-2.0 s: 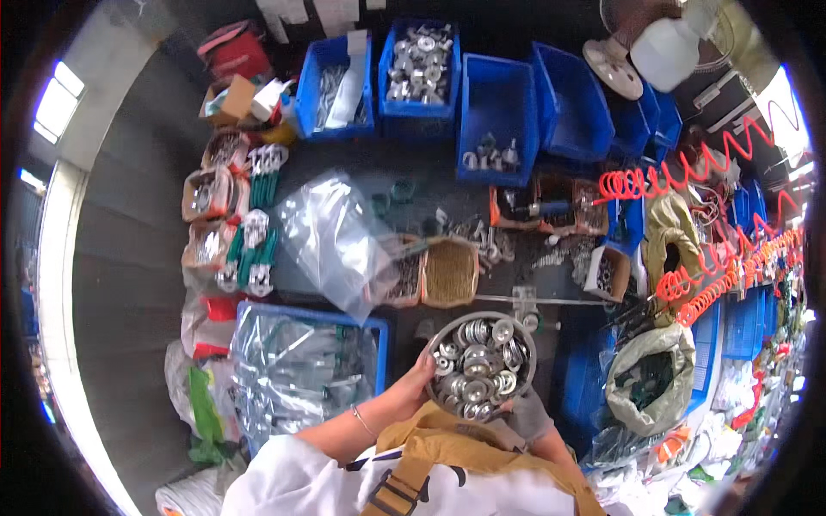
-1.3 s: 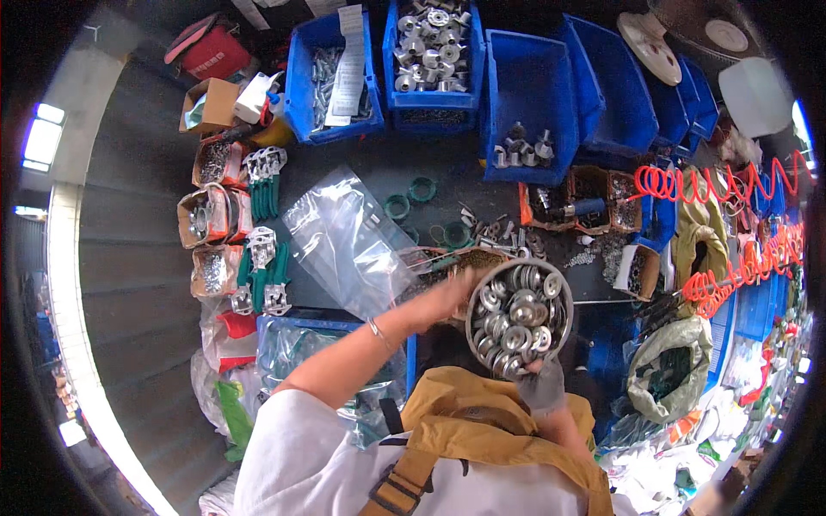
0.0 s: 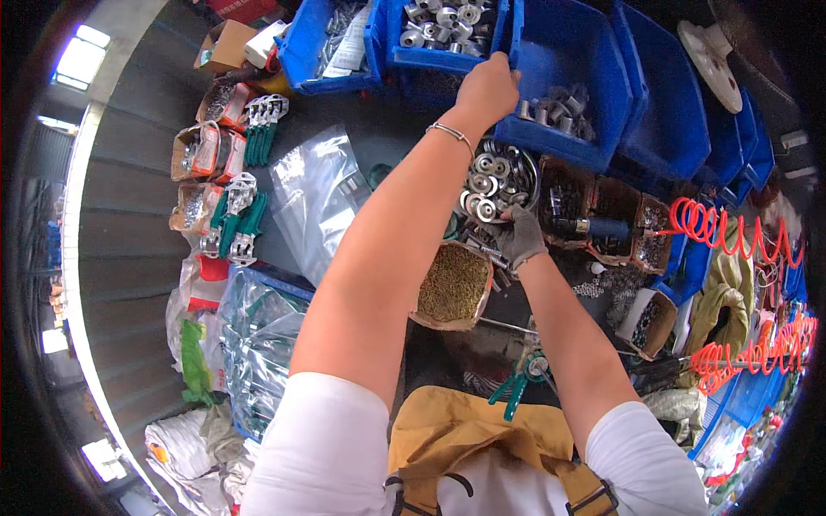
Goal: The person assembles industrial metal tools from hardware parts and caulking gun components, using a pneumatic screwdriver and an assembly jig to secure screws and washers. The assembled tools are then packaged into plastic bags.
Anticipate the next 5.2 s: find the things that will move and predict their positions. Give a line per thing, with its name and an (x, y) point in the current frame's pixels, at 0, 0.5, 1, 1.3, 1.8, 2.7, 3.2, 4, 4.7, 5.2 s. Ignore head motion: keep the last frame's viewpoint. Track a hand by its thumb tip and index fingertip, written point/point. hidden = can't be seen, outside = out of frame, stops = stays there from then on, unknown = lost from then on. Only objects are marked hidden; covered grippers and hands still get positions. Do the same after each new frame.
stack of clear plastic bags: (320, 196) (320, 196) (320, 196) (312, 198) (293, 208) (313, 207) (319, 201) (307, 205) stops
green ring collar: (379, 177) (379, 177) (379, 177) (379, 177) (329, 153) (405, 157) (405, 157) hidden hidden hidden
green ring collar: (417, 164) (417, 164) (417, 164) (417, 164) (417, 164) (391, 191) (403, 182) hidden hidden hidden
left hand: (516, 77)/(501, 74) (510, 113)/(500, 108) (325, 239)/(314, 233) (341, 203)/(319, 199) (281, 235)/(279, 215) (330, 240)/(333, 218) (336, 227)/(332, 209) (432, 441)/(424, 419) (423, 463)/(426, 461) (450, 405)/(448, 404)
right hand: (503, 213)/(499, 204) (504, 208)/(500, 204) (406, 212)/(418, 204) (339, 247)/(349, 222) (329, 189)/(328, 166) (392, 201)/(396, 183) (406, 170)/(422, 172) (585, 393)/(572, 400) (552, 471)/(549, 466) (510, 401)/(505, 384)

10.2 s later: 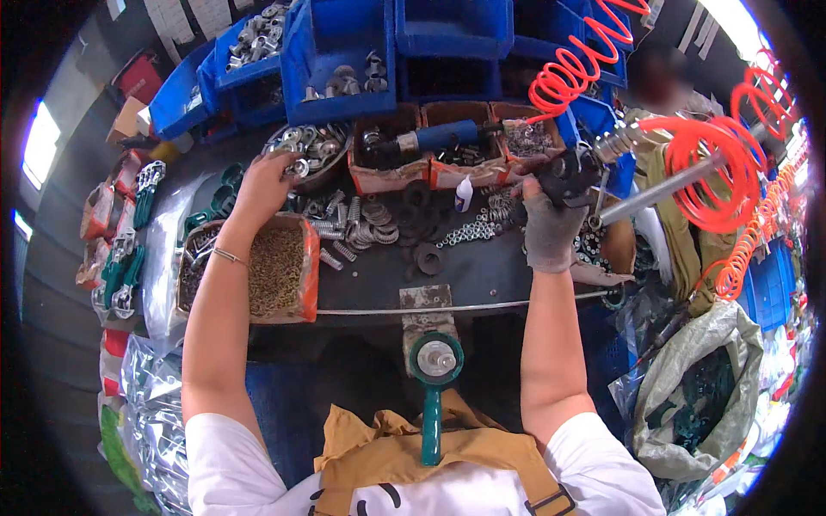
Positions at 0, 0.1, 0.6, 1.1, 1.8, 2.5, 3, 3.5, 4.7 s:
black pneumatic driver with red hose: (565, 178) (562, 174) (533, 179) (614, 278) (679, 361) hidden hidden outside (490, 190)
silver plunger disc: (298, 166) (300, 168) (277, 149) (311, 187) (448, 328) (465, 287) (474, 284) (475, 287) (422, 342)
left hand: (293, 180)/(298, 156) (294, 178)/(299, 155) (282, 146)/(282, 143) (322, 209)/(322, 191) (436, 346)/(458, 295) (455, 342)/(446, 315) (456, 339)/(453, 324) (452, 337)/(451, 325) (439, 349)/(437, 345)
right hand: (527, 177)/(544, 155) (519, 176)/(537, 154) (494, 181)/(517, 150) (570, 247)/(601, 196) (647, 282)/(674, 209) (558, 377)/outside (404, 343)/(446, 36) (404, 219)/(426, 89) (449, 201)/(460, 177)

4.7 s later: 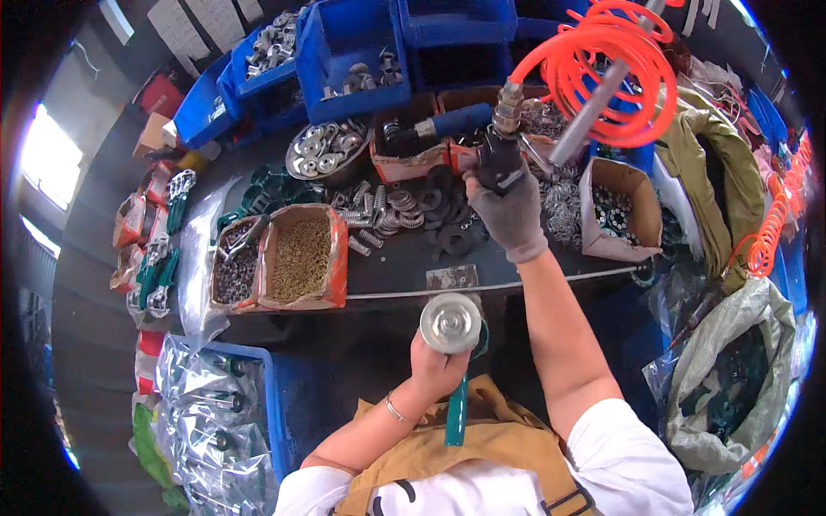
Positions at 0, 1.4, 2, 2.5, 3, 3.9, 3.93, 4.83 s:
green and silver caulking gun: (460, 355) (451, 368) (529, 348) (531, 283) (595, 303) (648, 381) (660, 387) (622, 361)
black pneumatic driver with red hose: (499, 161) (692, 312) hidden hidden hidden hidden hidden hidden
silver plunger disc: (450, 322) (240, 199) (302, 59) (261, 111) (453, 117) (407, 164) (450, 161) (372, 182)
left hand: (468, 329)/(465, 326) (399, 343)/(376, 252) (536, 374)/(504, 344) (536, 339)/(533, 314) (591, 352)/(583, 338) (617, 394)/(624, 378) (619, 395)/(631, 370) (597, 373)/(592, 322)
right hand: (470, 182)/(478, 158) (523, 396)/(519, 387) (559, 406)/(548, 386) (735, 198)/(723, 195) (701, 165)/(706, 159) (639, 398)/(672, 383) (634, 402)/(663, 398) (705, 370)/(712, 354)

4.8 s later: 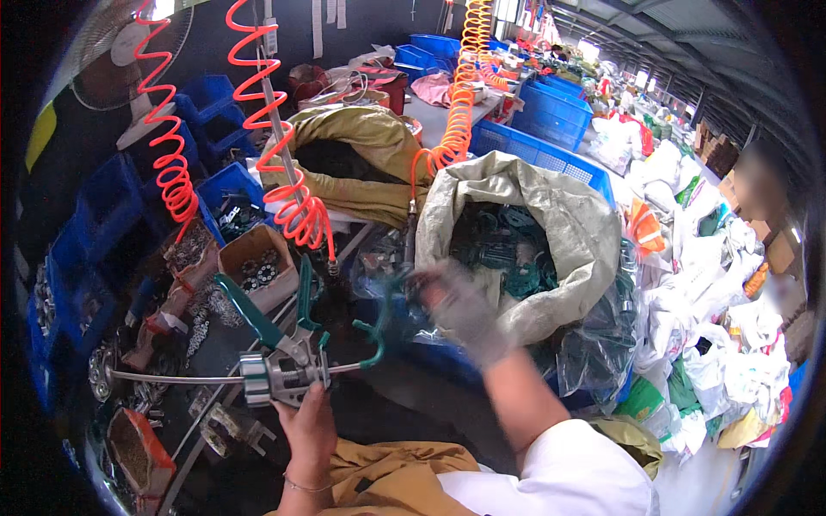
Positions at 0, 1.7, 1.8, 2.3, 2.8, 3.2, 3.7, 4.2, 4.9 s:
green and silver caulking gun: (287, 370) (193, 426) stops
black pneumatic screwdriver with orange hose: (410, 243) (444, 225) (446, 207) (405, 249) (324, 314) (261, 417) (238, 443) (229, 426) (164, 377)
silver plunger disc: (103, 374) (133, 342) stops
small brass screw: hidden hidden hidden hidden hidden hidden (241, 473) (177, 486) (149, 444)
left hand: (315, 387)/(283, 359) (202, 421)/(212, 440) (162, 447)/(166, 452) (164, 464)/(160, 460) (110, 438)/(112, 434) (135, 446)/(132, 436) (225, 475)/(242, 471) (210, 466)/(233, 473) (214, 428)/(237, 432)
right hand: (426, 292)/(417, 277) (439, 228)/(439, 205) (431, 221)/(445, 191) (386, 264)/(354, 203) (269, 370)/(250, 285) (205, 496)/(167, 412) (190, 505)/(143, 430) (180, 487)/(134, 413) (131, 421)/(118, 367)

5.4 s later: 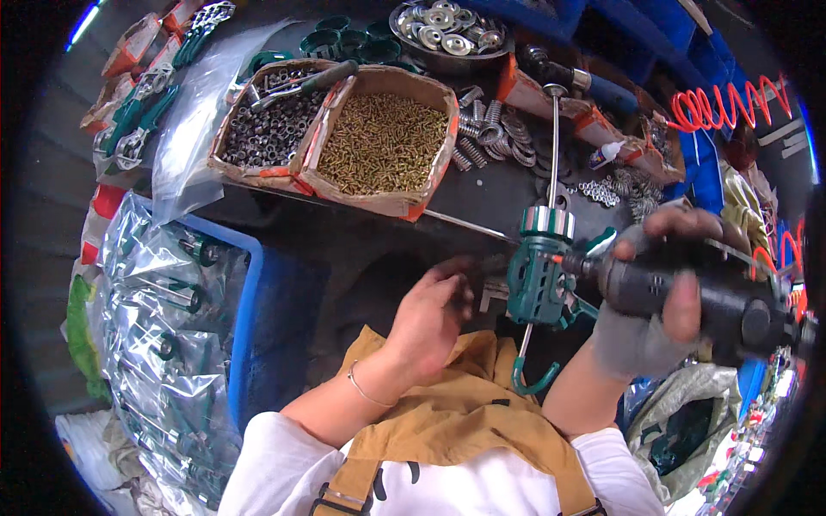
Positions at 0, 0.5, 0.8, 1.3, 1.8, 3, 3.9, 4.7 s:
black pneumatic screwdriver with orange hose: (690, 299) (673, 429) (678, 453) (701, 416) (699, 239) (699, 438) (691, 446) (684, 457)
small brass screw: hidden (521, 342) (527, 347) (590, 375) hidden hidden hidden hidden
left hand: (458, 268)/(475, 264) (503, 320)/(506, 321) (510, 338)/(518, 344) (520, 310)/(520, 268) (350, 179)/(348, 165) (516, 342)/(524, 332) (507, 344)/(526, 333) (515, 350)/(528, 338)
right hand: (677, 287)/(721, 218) (667, 469)/(734, 377) (645, 490)/(733, 400) (694, 448)/(754, 361) (643, 221)/(681, 176) (671, 488)/(751, 391) (656, 485)/(744, 394) (653, 498)/(739, 416)

